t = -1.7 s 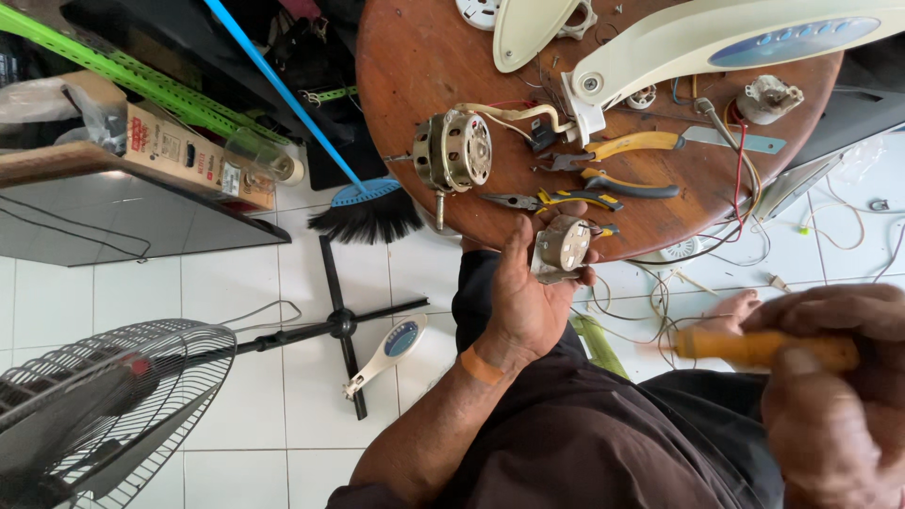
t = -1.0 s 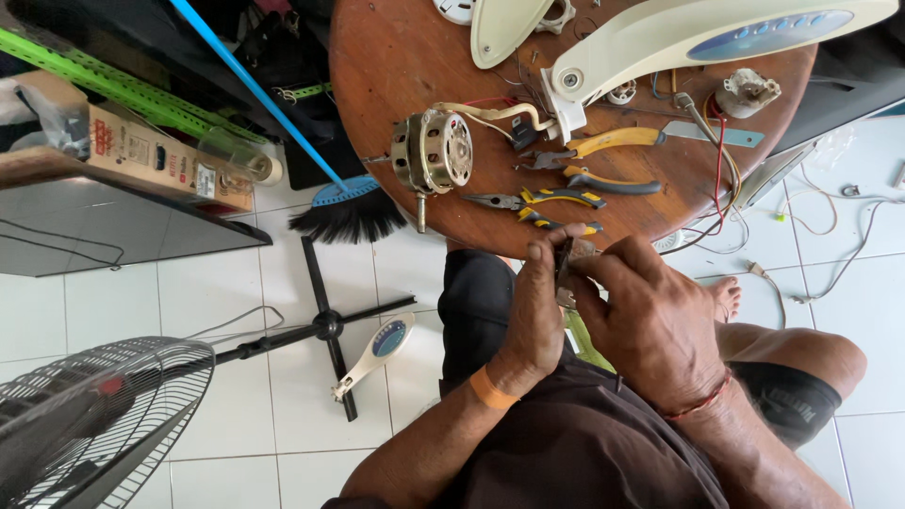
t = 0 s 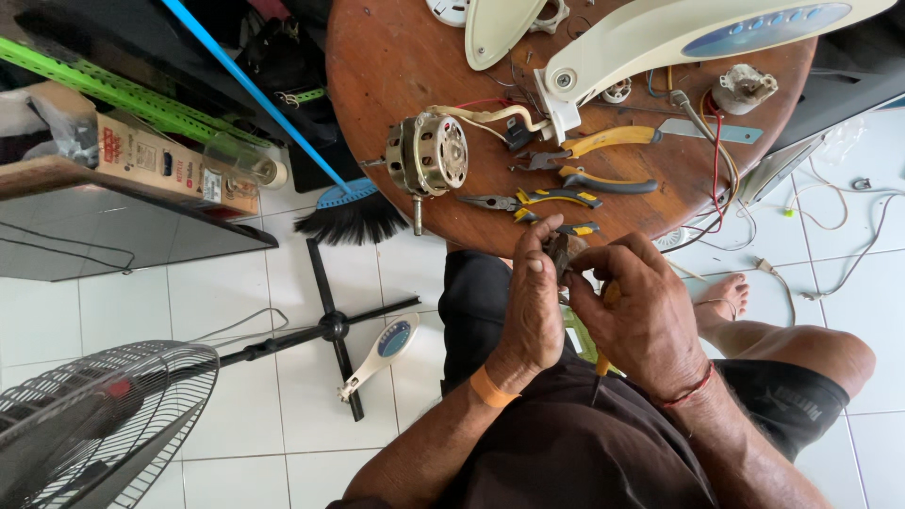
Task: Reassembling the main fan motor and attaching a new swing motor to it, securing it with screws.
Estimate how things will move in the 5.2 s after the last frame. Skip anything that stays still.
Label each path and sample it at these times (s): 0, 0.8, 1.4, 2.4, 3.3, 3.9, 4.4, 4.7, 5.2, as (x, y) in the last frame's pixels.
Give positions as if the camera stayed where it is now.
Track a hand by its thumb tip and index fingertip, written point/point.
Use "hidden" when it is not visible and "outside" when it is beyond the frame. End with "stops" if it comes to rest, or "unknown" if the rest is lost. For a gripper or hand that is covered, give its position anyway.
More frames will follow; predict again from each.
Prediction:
yellow-handled screwdriver: (607, 332) (602, 334) (680, 245) (635, 332) (612, 331) (629, 350) (633, 351) (615, 315) (580, 298)
small round swing motor: (571, 250) (572, 247) (537, 261) (523, 245) (514, 273) (531, 289) (525, 301) (540, 264) (538, 236)
grey metal mounting bracket: (557, 257) (558, 258) (528, 289) (498, 255) hidden hidden hidden hidden (518, 245)
left hand: (535, 253)/(559, 212) (535, 250)/(566, 214) (521, 246)/(553, 250) (544, 258)/(547, 220) (551, 278)/(537, 243) (571, 293)/(560, 248) (571, 299)/(555, 255) (564, 279)/(558, 232) (505, 238)/(529, 207)
right hand: (568, 272)/(576, 260) (570, 270)/(575, 262) (651, 162)/(648, 161) (651, 372)/(656, 319) (626, 363)/(632, 316) (653, 354)/(586, 338) (664, 357)/(626, 348) (634, 325)/(602, 340) (599, 317)/(575, 296)

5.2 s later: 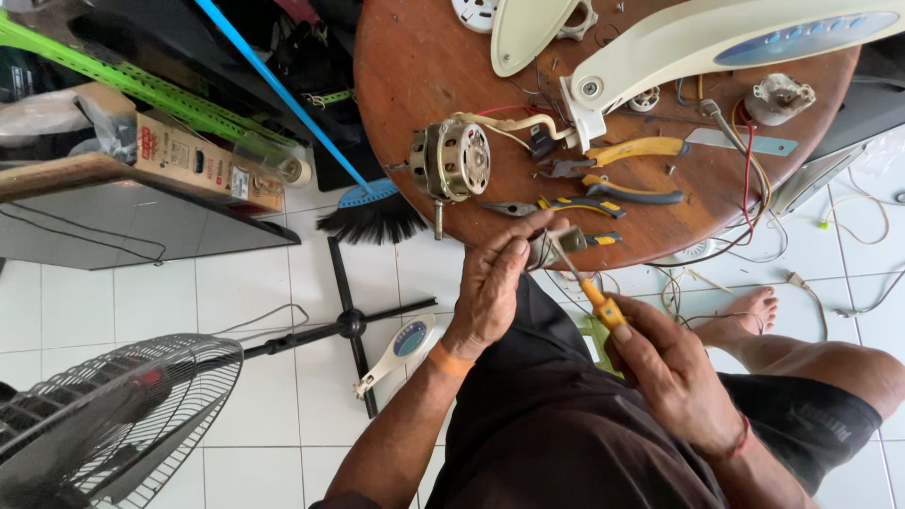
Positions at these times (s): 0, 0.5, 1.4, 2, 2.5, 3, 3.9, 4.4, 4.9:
yellow-handled screwdriver: (602, 307) (627, 344) (609, 370) (626, 345) (600, 296) (639, 367) (624, 348) (634, 368) (638, 375)
small round swing motor: (563, 243) (590, 272) (587, 287) (586, 264) (572, 253) (592, 292) (580, 284) (588, 301) (587, 302)
grey metal mounting bracket: (542, 252) (566, 285) hidden hidden hidden (572, 312) (562, 307) (571, 323) (568, 321)
left hand: (529, 244)/(554, 213) (551, 280)/(614, 263) (576, 253)/(600, 287) (577, 238)/(598, 265) (557, 220)/(584, 253) (549, 319)/(629, 274) (522, 304)/(615, 274) (540, 329)/(626, 286) (545, 320)/(626, 290)
right hand: (622, 326)/(597, 304) (650, 374)/(614, 333) (620, 390)/(592, 340) (634, 369)/(606, 314) (685, 336)/(615, 289) (662, 400)/(612, 334) (674, 380)/(631, 339) (668, 413)/(649, 351) (672, 412)/(624, 354)

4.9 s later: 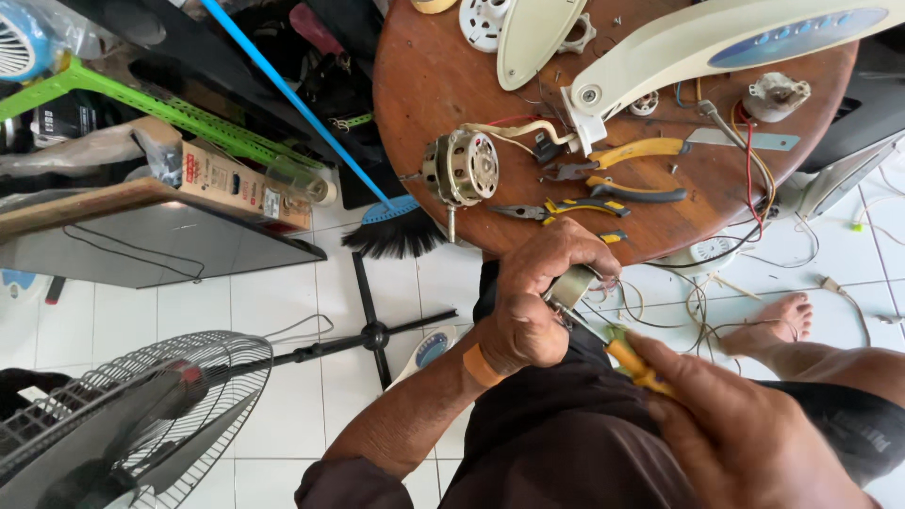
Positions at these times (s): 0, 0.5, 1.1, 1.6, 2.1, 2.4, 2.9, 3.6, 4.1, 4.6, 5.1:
yellow-handled screwdriver: (632, 363) (642, 379) (646, 367) (653, 364) (650, 348) (651, 325) (651, 298) (661, 296) (635, 308) (640, 299) (630, 306)
small round swing motor: (571, 286) (562, 295) (553, 285) (542, 282) (546, 274) (547, 255) (557, 238) (556, 241) (545, 240) (542, 243) (542, 247)
grey metal mounting bracket: (554, 304) (546, 312) (536, 303) (524, 300) (527, 290) (527, 267) (535, 246) (535, 246) (524, 247) stops
left hand: (528, 297)/(612, 278) (504, 311)/(604, 279) (486, 304)/(593, 267) (464, 310)/(579, 261) (463, 287)/(576, 250) (461, 291)/(580, 228) (470, 249)/(583, 204) (471, 257)/(591, 208) (461, 255)/(579, 207) (458, 258)/(572, 209) (460, 261)/(572, 211)
right hand: (665, 397)/(619, 344) (667, 392)/(631, 365) (670, 406)/(687, 376) (684, 419)/(736, 376) (725, 403)/(728, 351) (710, 383)/(727, 329) (690, 353)/(722, 303) (682, 355)/(730, 291) (684, 355)/(702, 316) (673, 364)/(706, 297) (683, 352)/(696, 316)

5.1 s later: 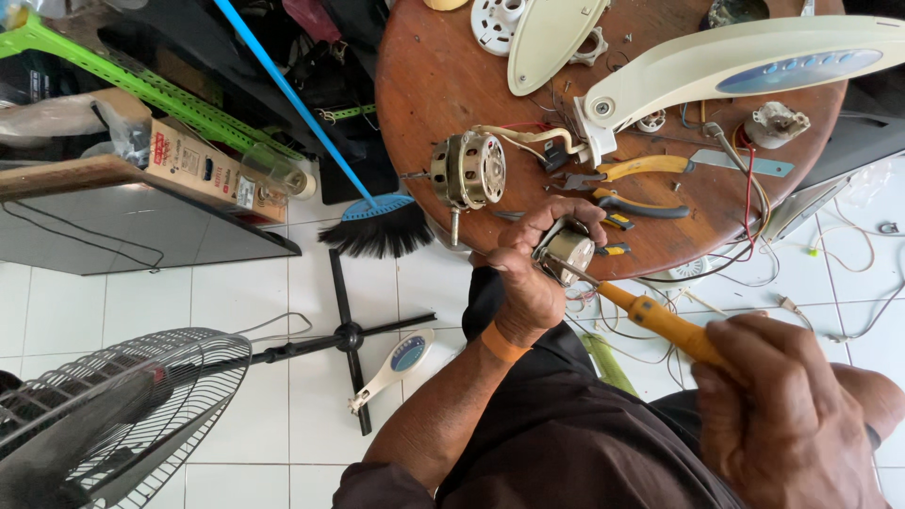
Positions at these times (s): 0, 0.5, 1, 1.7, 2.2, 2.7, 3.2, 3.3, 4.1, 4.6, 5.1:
yellow-handled screwdriver: (653, 317) (657, 309) (637, 283) (620, 264) (692, 269) (664, 259) (639, 250) (634, 248) (794, 261) (676, 270) (674, 265)
small round swing motor: (570, 253) (572, 249) (565, 230) (550, 221) (558, 216) (570, 226) (579, 227) (590, 221) (567, 223) (565, 229) (563, 229)
grey metal mounting bracket: (546, 254) (547, 249) (542, 229) (527, 216) (533, 206) (551, 209) (561, 229) (575, 211) (587, 213) (592, 219) (592, 220)
left hand: (486, 263)/(598, 218) (483, 251)/(598, 216) (489, 216)/(589, 200) (471, 214)/(570, 185) (476, 191)/(571, 179) (496, 183)/(579, 188) (546, 176)/(598, 183) (581, 208)/(601, 178) (585, 223)/(590, 194) stops
right hand: (707, 366)/(724, 331) (691, 377)/(724, 321) (679, 329)/(701, 298) (663, 294)/(693, 255) (719, 295)/(781, 287) (570, 266)/(570, 203) (574, 261)/(589, 203) (583, 255)/(599, 202) (782, 281)/(818, 241) (741, 317)/(751, 299) (743, 306)/(746, 285)

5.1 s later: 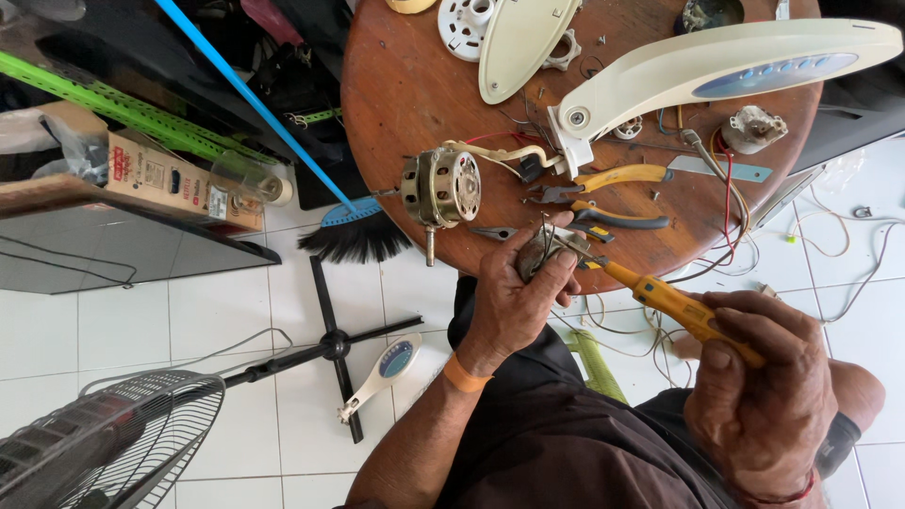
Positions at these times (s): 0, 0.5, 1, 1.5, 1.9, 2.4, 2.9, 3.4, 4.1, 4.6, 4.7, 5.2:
yellow-handled screwdriver: (656, 294) (649, 296) (649, 267) (654, 257) (649, 253) (646, 246) (645, 239) (700, 251) (719, 248) (730, 246) (742, 245) (810, 248)
small round swing motor: (542, 253) (545, 254) (545, 233) (549, 229) (546, 228) (543, 223) (532, 223) (609, 239) (609, 228) (608, 222) (609, 220) (592, 220)
grey metal mounting bracket: (571, 243) (567, 243) hidden hidden hidden hidden (550, 223) (616, 260) (613, 252) (612, 243) (613, 241) (597, 241)
left hand: (569, 253)/(571, 217) (572, 256)/(561, 215) (569, 235)/(555, 195) (572, 230)/(559, 190) (569, 227)/(556, 190) (564, 218)/(557, 188) (549, 217)/(554, 192) (632, 223)/(638, 194) (634, 206)/(640, 189) (629, 196)/(641, 191) (633, 193)/(638, 189) (605, 193)/(624, 179)
right hand: (728, 339)/(731, 316) (694, 339)/(707, 314) (688, 302)/(713, 256) (702, 284)/(714, 254) (699, 284)/(713, 245) (693, 264)/(694, 240) (693, 260)/(687, 241) (748, 278)/(743, 258) (770, 272)/(766, 254) (782, 268)/(780, 250) (793, 269)/(792, 252) (805, 292)/(799, 257)

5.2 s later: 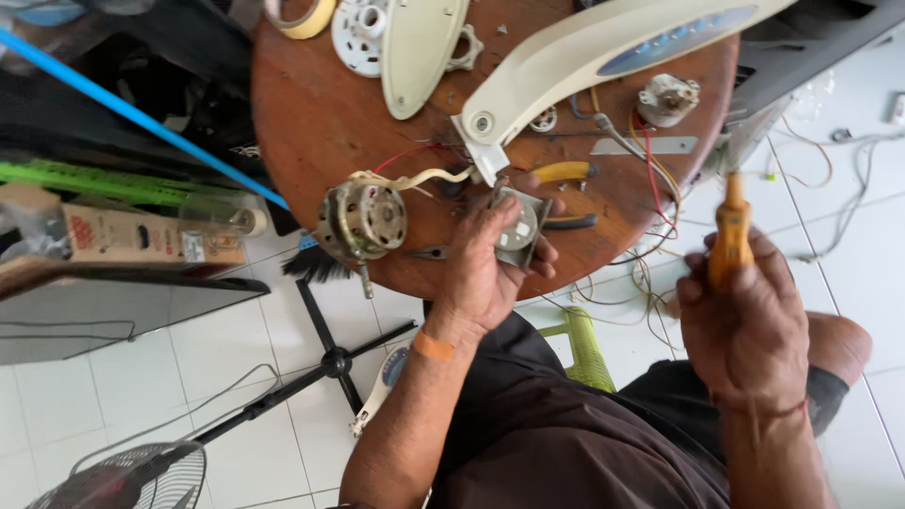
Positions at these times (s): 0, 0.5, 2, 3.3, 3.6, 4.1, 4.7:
yellow-handled screwdriver: (733, 226) (554, 335) (697, 294) (741, 299) (545, 370) (533, 328) (489, 270)
small round swing motor: (516, 226) (552, 285) (673, 309) (724, 250) stops
grey metal mounting bracket: (519, 250) (536, 314) (549, 319) (482, 256) (489, 301) (423, 355) (431, 351)
left hand: (515, 202)/(537, 181) (488, 279)/(574, 252) (563, 319)/(565, 326) (456, 265)/(468, 211) (463, 308)/(483, 260) (374, 327)/(439, 312) (372, 310)/(452, 313)
right hand: (730, 274)/(725, 235) (556, 333)/(570, 265) (680, 299)/(671, 302) (665, 319)/(683, 322) (549, 356)/(513, 303) (544, 354)/(532, 307) (516, 305)/(506, 273)

